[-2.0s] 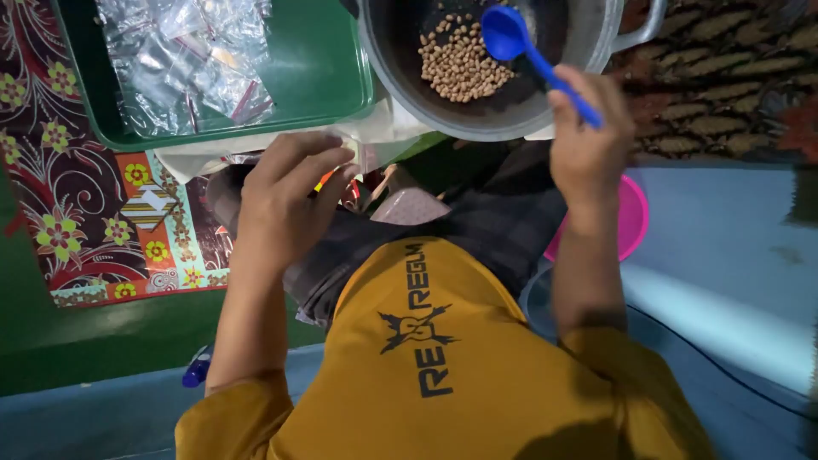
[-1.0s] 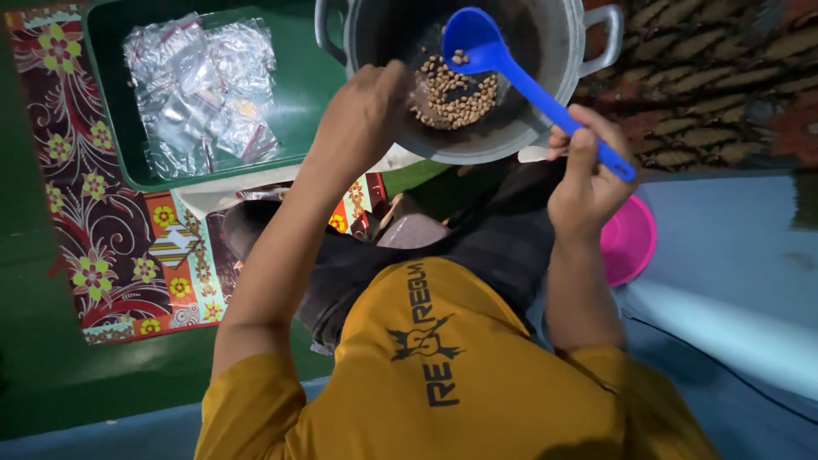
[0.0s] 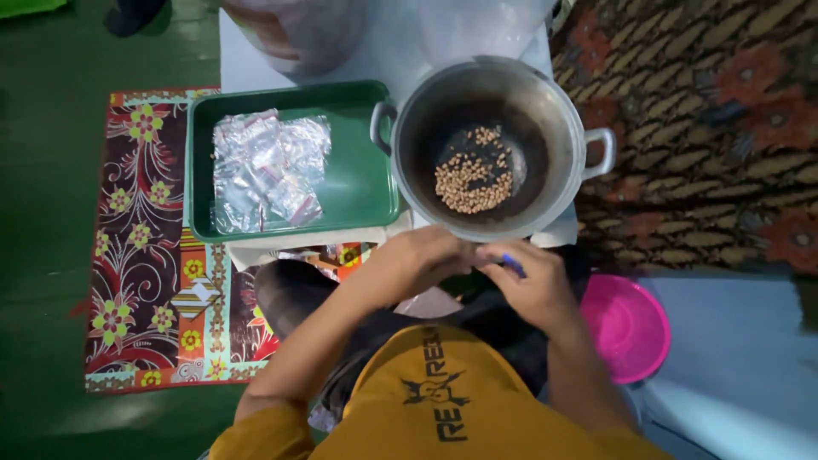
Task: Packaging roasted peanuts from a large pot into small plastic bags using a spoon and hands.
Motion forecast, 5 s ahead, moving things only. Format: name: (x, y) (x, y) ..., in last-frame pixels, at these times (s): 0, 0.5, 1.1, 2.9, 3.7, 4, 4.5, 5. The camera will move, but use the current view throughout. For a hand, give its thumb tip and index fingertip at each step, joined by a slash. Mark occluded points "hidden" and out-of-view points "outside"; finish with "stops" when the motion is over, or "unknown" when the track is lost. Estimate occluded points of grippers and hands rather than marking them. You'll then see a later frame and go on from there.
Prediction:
blue plastic ladle: (510, 264) (494, 273) (494, 283) (596, 334) (535, 316) (535, 307) (508, 316) (442, 291)
small clear zip bag: (470, 259) (455, 265) (453, 273) hidden hidden hidden hidden hidden
small clear zip bag: hidden hidden hidden hidden hidden (264, 178) (255, 159) (407, 264)
left hand: (468, 271)/(462, 262) (453, 272)/(449, 266) (450, 277)/(450, 274) unknown
right hand: (483, 267)/(483, 252) (460, 267)/(460, 264) (459, 270)/(457, 276) (530, 302)/(548, 308) (459, 312)/(469, 304) (460, 313)/(471, 303) (447, 325)/(453, 308) (402, 293)/(408, 276)

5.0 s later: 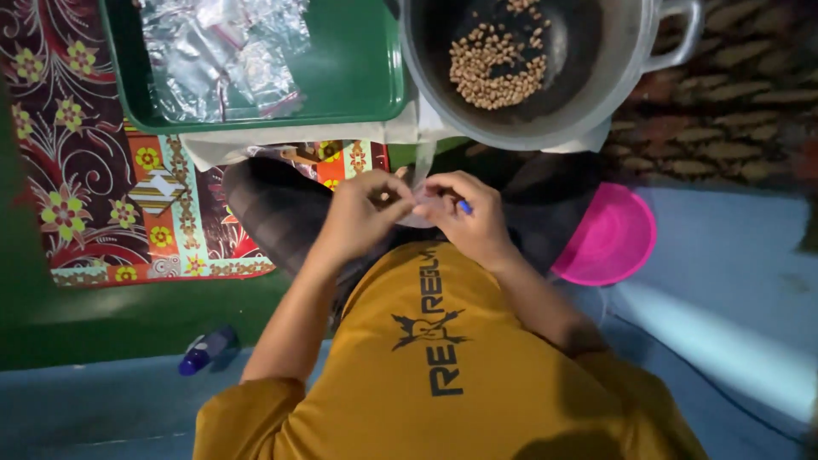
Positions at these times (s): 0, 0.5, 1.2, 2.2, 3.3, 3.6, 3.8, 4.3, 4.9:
blue plastic ladle: (464, 207) (464, 205) (486, 216) (523, 212) (590, 76) (582, 88) (604, 78) (603, 63) (602, 66)
small clear zip bag: (423, 172) (432, 186) (434, 204) (440, 213) (463, 95) (475, 82) (478, 65) stops
left hand: (411, 203)/(408, 198) (433, 201)/(432, 203) (438, 205)/(428, 213) (440, 243)/(440, 228) (444, 113)/(450, 96) (458, 96)/(469, 78) (464, 88)/(477, 75) (464, 80)/(466, 66) (460, 65)/(454, 47)
right hand: (417, 208)/(424, 187) (445, 197)/(442, 194) (442, 207)/(445, 209) (458, 215)/(478, 223) (580, 115)/(594, 94) (602, 108)/(604, 95) (632, 103)/(631, 89) (635, 106)/(637, 89) (640, 122)/(640, 104)

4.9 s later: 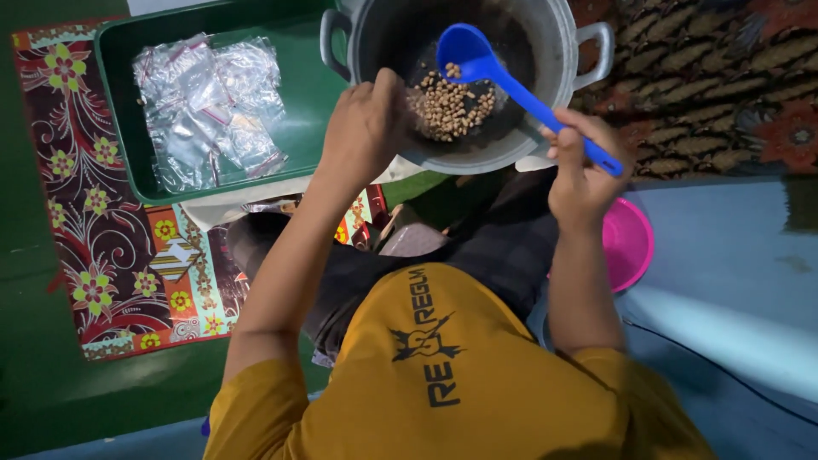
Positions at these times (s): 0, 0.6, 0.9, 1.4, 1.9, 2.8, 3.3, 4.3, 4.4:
blue plastic ladle: (518, 92) (499, 97) (599, 211) (506, 201) (486, 210) (470, 222) (574, 231) (578, 240) (574, 242)
small clear zip bag: (417, 105) (419, 97) (425, 129) (459, 203) (434, 216) (423, 228) (378, 220) hidden hidden
left hand: (405, 112)/(393, 99) (414, 112)/(406, 90) (428, 139)/(426, 132) (443, 219)/(445, 208) (430, 217)/(431, 214) (421, 231)/(418, 229) (373, 218)/(375, 212) (250, 113)/(232, 91) (246, 110)/(241, 103)
right hand: (562, 131)/(559, 117) (537, 179)/(538, 152) (595, 244)/(585, 196) (465, 206)/(466, 198) (439, 213)/(441, 211) (429, 224)/(428, 229) (479, 226)/(488, 219) (503, 203)/(527, 205) (497, 206)/(521, 206)

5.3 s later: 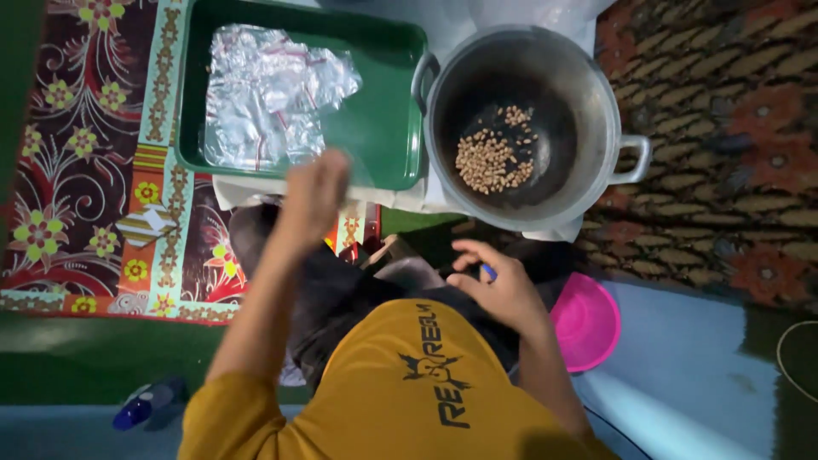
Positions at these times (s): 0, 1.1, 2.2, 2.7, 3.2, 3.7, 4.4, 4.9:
blue plastic ladle: (488, 272) (499, 271) (510, 290) (541, 274) (542, 165) (560, 167) (582, 175) (586, 181)
small clear zip bag: (348, 151) (444, 253) (448, 277) (437, 259) (424, 245) (455, 197) (495, 156) (506, 154)
left hand: (341, 165)/(344, 181) (428, 263)/(425, 254) (438, 268)/(443, 269) (423, 267)/(432, 263) (409, 259)/(413, 246) (440, 210)/(442, 201) (483, 162)/(492, 134) (491, 159)/(496, 142)
right hand: (456, 284)/(457, 250) (457, 265)/(472, 268) (459, 267)/(467, 272) (576, 245)/(562, 230) (555, 194)/(557, 181) (601, 198)/(595, 186) (612, 219)/(609, 206) (614, 250)/(609, 231)

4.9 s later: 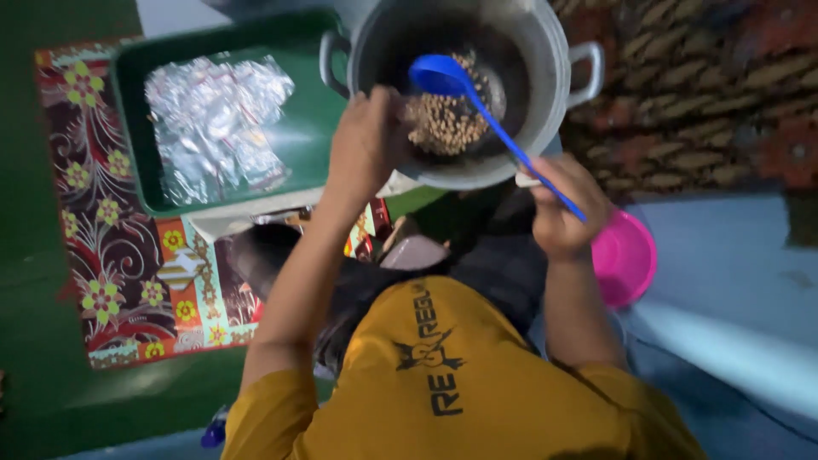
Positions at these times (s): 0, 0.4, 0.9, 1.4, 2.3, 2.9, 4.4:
blue plastic ladle: (492, 121) (538, 203) (464, 230) (472, 231) (563, 239) (552, 249) (545, 233)
small clear zip bag: (415, 118) (459, 202) (416, 234) (403, 249) hidden hidden hidden
left hand: (406, 128)/(397, 110) (441, 201)/(439, 196) (426, 245)/(417, 212) (402, 251)/(401, 247) outside outside outside
right hand: (541, 186)/(534, 166) (487, 219)/(507, 181) (425, 235)/(424, 234) (409, 243)/(414, 245) (523, 185)/(524, 210) (523, 187)/(519, 206) (513, 173)/(512, 193)

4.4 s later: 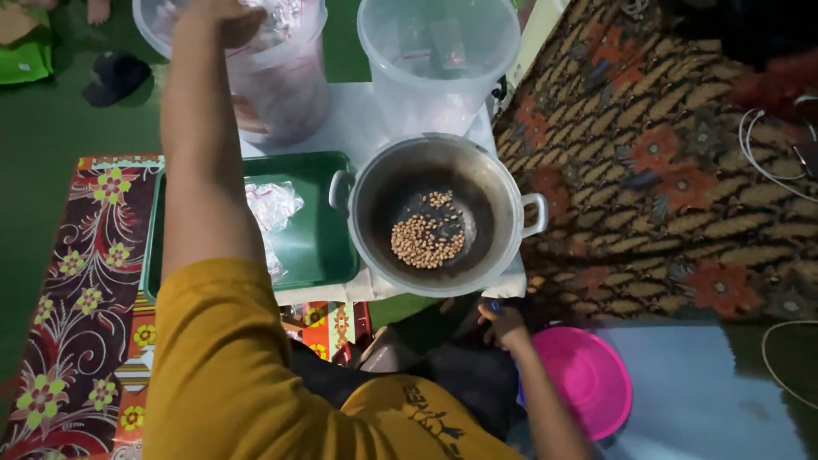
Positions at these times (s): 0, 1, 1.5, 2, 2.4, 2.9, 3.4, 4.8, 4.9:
blue plastic ladle: (514, 364) (522, 372) (521, 374) (513, 360) (512, 368) (442, 336) (392, 329) (442, 359) (442, 358)
small clear zip bag: hidden hidden hidden hidden hidden hidden (350, 339) (403, 308) (400, 310)
right hand: (483, 306)/(483, 324) (490, 304)/(490, 322) (489, 304)/(489, 322) (481, 304)/(481, 323) (483, 305)/(483, 322) (420, 343)/(426, 335) (364, 340)/(362, 337) (412, 329)/(411, 325) (409, 329)/(408, 325)

